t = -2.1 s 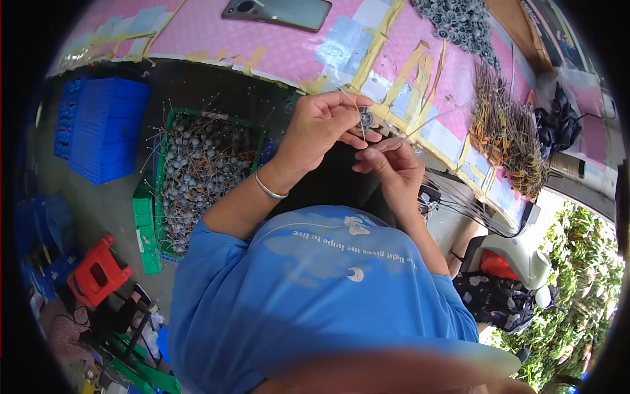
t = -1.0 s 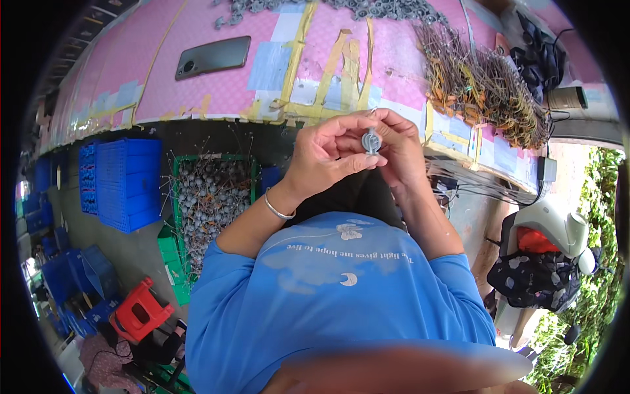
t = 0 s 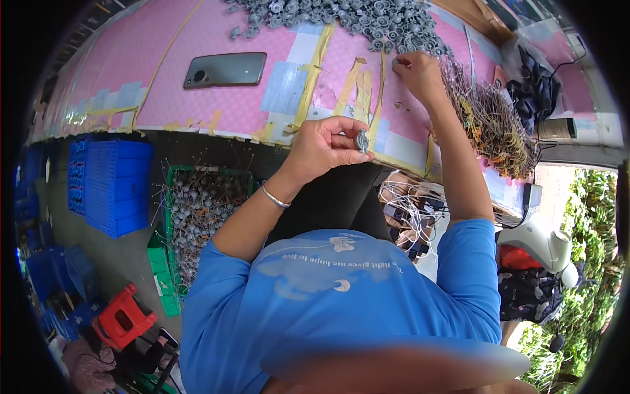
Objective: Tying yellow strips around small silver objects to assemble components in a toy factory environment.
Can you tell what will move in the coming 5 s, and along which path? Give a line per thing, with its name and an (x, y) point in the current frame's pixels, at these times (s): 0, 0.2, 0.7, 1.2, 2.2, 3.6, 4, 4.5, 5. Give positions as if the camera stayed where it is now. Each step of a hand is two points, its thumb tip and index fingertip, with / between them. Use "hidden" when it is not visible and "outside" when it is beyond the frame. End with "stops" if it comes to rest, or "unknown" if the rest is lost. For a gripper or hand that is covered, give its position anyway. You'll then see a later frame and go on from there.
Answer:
grey plastic shell base: (362, 142) (354, 140) (355, 163) (351, 174) (357, 160) (214, 196) hidden hidden hidden
thin wire with orange strip: hidden hidden hidden hidden (374, 148) (240, 210) hidden hidden hidden
grey plastic shell cap: (402, 63) (388, 74) (365, 164) (358, 172) (363, 155) (216, 194) hidden hidden hidden
left hand: (363, 157)/(366, 130) (358, 153)/(355, 126) (355, 178)/(356, 147) (352, 181)/(357, 159) (360, 172)/(355, 145) (217, 207)/(209, 192) (184, 186)/(177, 174) (297, 19)/(287, 20) (319, 63)/(323, 51)
right hand: (395, 64)/(399, 57) (391, 74)/(395, 60) (370, 176)/(370, 157) (361, 179)/(359, 166) (373, 159)/(366, 140) (362, 169)/(354, 155) (440, 121)/(441, 110) (439, 135)/(440, 124) (434, 140)/(439, 131)

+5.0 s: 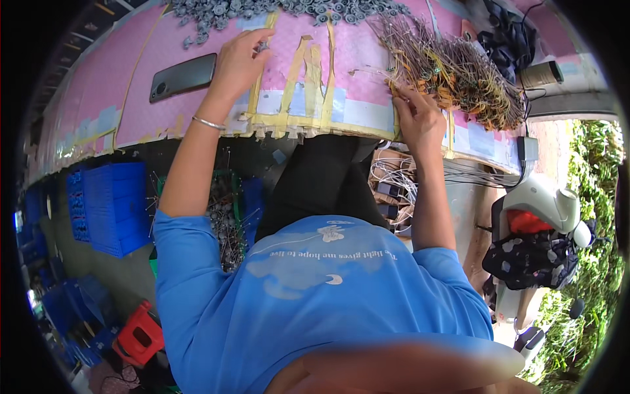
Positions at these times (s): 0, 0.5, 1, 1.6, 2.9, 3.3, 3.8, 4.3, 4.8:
grey plastic shell base: (262, 45) (329, 144) (306, 143) (310, 153) (321, 158) (318, 149) (312, 156) (298, 151) (299, 152)
thin wire with orange strip: (392, 85) (378, 110) (343, 129) (324, 173) (327, 141) (326, 147) (325, 154) (324, 160) (327, 141)
grey plastic shell cap: hidden hidden hidden hidden hidden hidden (350, 18) (331, 45) (308, 147)
left hand: (267, 51)/(269, 39) (330, 150)/(334, 130) (309, 148)/(310, 129) (309, 162)/(314, 135) (319, 166)/(322, 146) (320, 168)/(321, 133) (314, 172)/(314, 144) (305, 165)/(297, 139) (304, 164)/(295, 138)
right hand: (401, 101)/(405, 91) (380, 117)/(382, 113) (351, 133)/(359, 118) (330, 177)/(327, 170) (328, 130)/(315, 131) (343, 89)/(336, 80) (353, 23)/(354, 18) (338, 54)/(336, 43) (318, 156)/(312, 138)

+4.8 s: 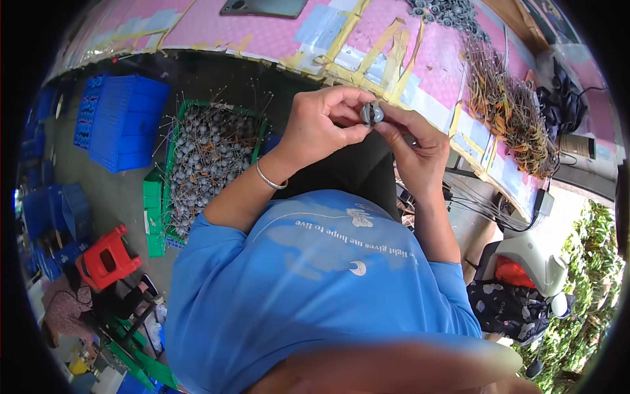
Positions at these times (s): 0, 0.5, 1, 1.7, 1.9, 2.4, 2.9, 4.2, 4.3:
grey plastic shell base: (367, 114) (367, 110) (386, 108) (366, 117) (357, 123) (344, 138) hidden hidden hidden
thin wire with orange strip: (395, 117) (405, 101) (396, 106) (383, 113) (355, 158) (346, 170) hidden hidden hidden
grey plastic shell cap: (377, 113) (373, 110) (389, 107) (369, 115) (361, 121) (346, 135) hidden hidden hidden
left hand: (367, 128)/(369, 100) (361, 124)/(371, 98) (383, 132)/(390, 97) (357, 127)/(355, 114) (348, 135)/(344, 122) (334, 150)/(330, 138) (224, 128)/(206, 115) outside outside
right hand: (384, 126)/(385, 106) (385, 122)/(382, 106) (398, 105)/(383, 97) (391, 113)/(382, 103) (373, 126)/(367, 111) (358, 135)/(350, 123) (324, 140)/(315, 129) (477, 124)/(482, 118) (480, 125)/(484, 119)

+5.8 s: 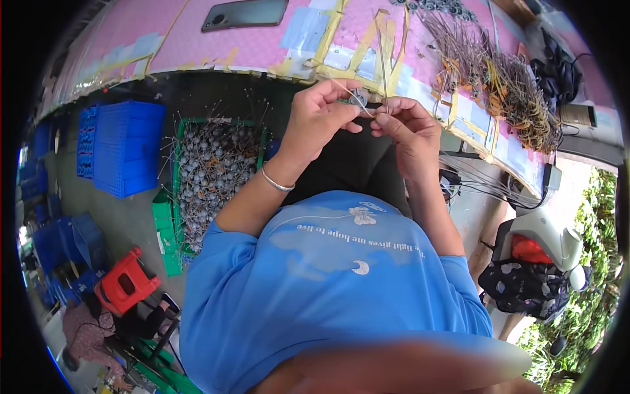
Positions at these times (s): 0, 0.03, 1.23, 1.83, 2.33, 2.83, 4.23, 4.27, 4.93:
grey plastic shell base: (359, 98) (360, 98) (390, 130) (383, 127) (365, 126) (361, 103) (392, 116) (392, 115) (377, 117)
thin wire with orange strip: (378, 114) (379, 115) (399, 174) (404, 150) (389, 151) (381, 124) (395, 148) (396, 147) (401, 118)
grey plastic shell cap: hidden hidden hidden hidden (404, 6) (376, 84) (396, 115) (396, 114) (382, 114)
left hand: (355, 104)/(357, 83) (357, 105)/(359, 83) (389, 133)/(393, 114) (381, 145)/(388, 116) (366, 140)/(370, 114) (365, 118)/(361, 90) (384, 131)/(397, 99) (385, 131)/(396, 96) (372, 131)/(369, 110)
right hand: (382, 118)/(385, 106) (383, 119)/(385, 107) (397, 103)/(389, 104) (453, 44)/(452, 41) (406, 11)/(406, 5) (385, 91)/(383, 75) (409, 112)/(388, 100) (410, 111)/(388, 99) (391, 123)/(389, 101)

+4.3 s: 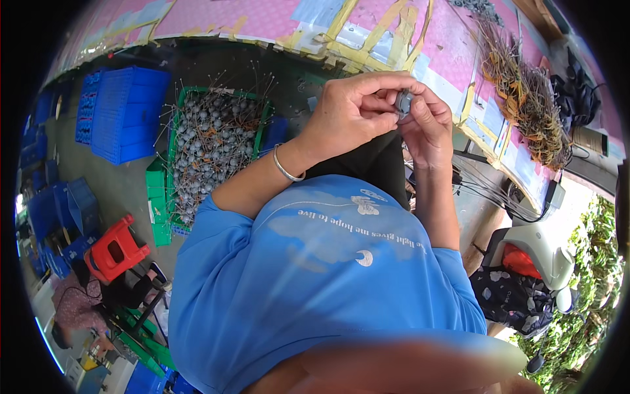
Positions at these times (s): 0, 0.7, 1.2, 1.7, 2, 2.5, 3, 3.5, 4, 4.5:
grey plastic shell base: (401, 102) (385, 102) (355, 105) (263, 104) hidden hidden hidden hidden hidden hidden
thin wire with orange strip: (401, 136) (410, 107) (359, 141) (290, 150) hidden hidden hidden hidden hidden hidden
grey plastic shell cap: (406, 101) (390, 100) (359, 104) (266, 102) hidden hidden hidden hidden hidden hidden
grey plastic shell base: hidden hidden hidden hidden hidden hidden (393, 12) (367, 75) (360, 127) (371, 94)
thin wire with orange strip: hidden hidden hidden hidden hidden hidden hidden (456, 115) (394, 94) (384, 119)
left hand: (391, 118)/(408, 83) (377, 115)/(376, 93) (345, 115)/(348, 100) (260, 114)/(256, 106) (215, 91)/(206, 82) outside (394, 1)/outside (363, 74)/(367, 66) (365, 136)/(372, 116) (365, 101)/(376, 81)
right hand: (420, 100)/(399, 84) (398, 110)/(399, 88) (371, 114)/(364, 96) (337, 112)/(327, 98) (343, 114)/(335, 104) (375, 122)/(367, 113) (482, 116)/(485, 109) (451, 120)/(459, 124) (410, 91)/(399, 92) (397, 115)/(386, 115)

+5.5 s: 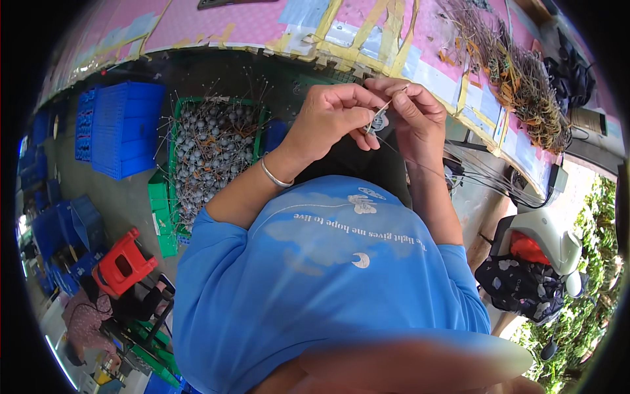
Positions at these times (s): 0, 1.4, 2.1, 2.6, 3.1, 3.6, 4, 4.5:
grey plastic shell base: (379, 121) (365, 107) (371, 98) (364, 97) (374, 93) (387, 88) (374, 93) (363, 100)
thin wire with orange strip: (384, 108) (390, 118) (401, 118) (397, 122) (393, 126) (383, 119) (375, 114) (380, 99)
grey plastic shell cap: hidden hidden (420, 19) (374, 96) (379, 91) (390, 86) (379, 92) (367, 99)
left hand: (372, 113)/(381, 108) (363, 123)/(372, 97) (370, 116)/(372, 84) (366, 114)/(366, 82) (368, 106)/(375, 81) (385, 112)/(388, 71) (367, 104)/(365, 86) (351, 107)/(354, 97)
right hand: (394, 97)/(389, 95) outside (420, 28)/(420, 16) (383, 108)/(381, 88) (388, 99)/(384, 83) (400, 86)/(387, 73) (402, 89)/(395, 80) (385, 100)/(380, 96)

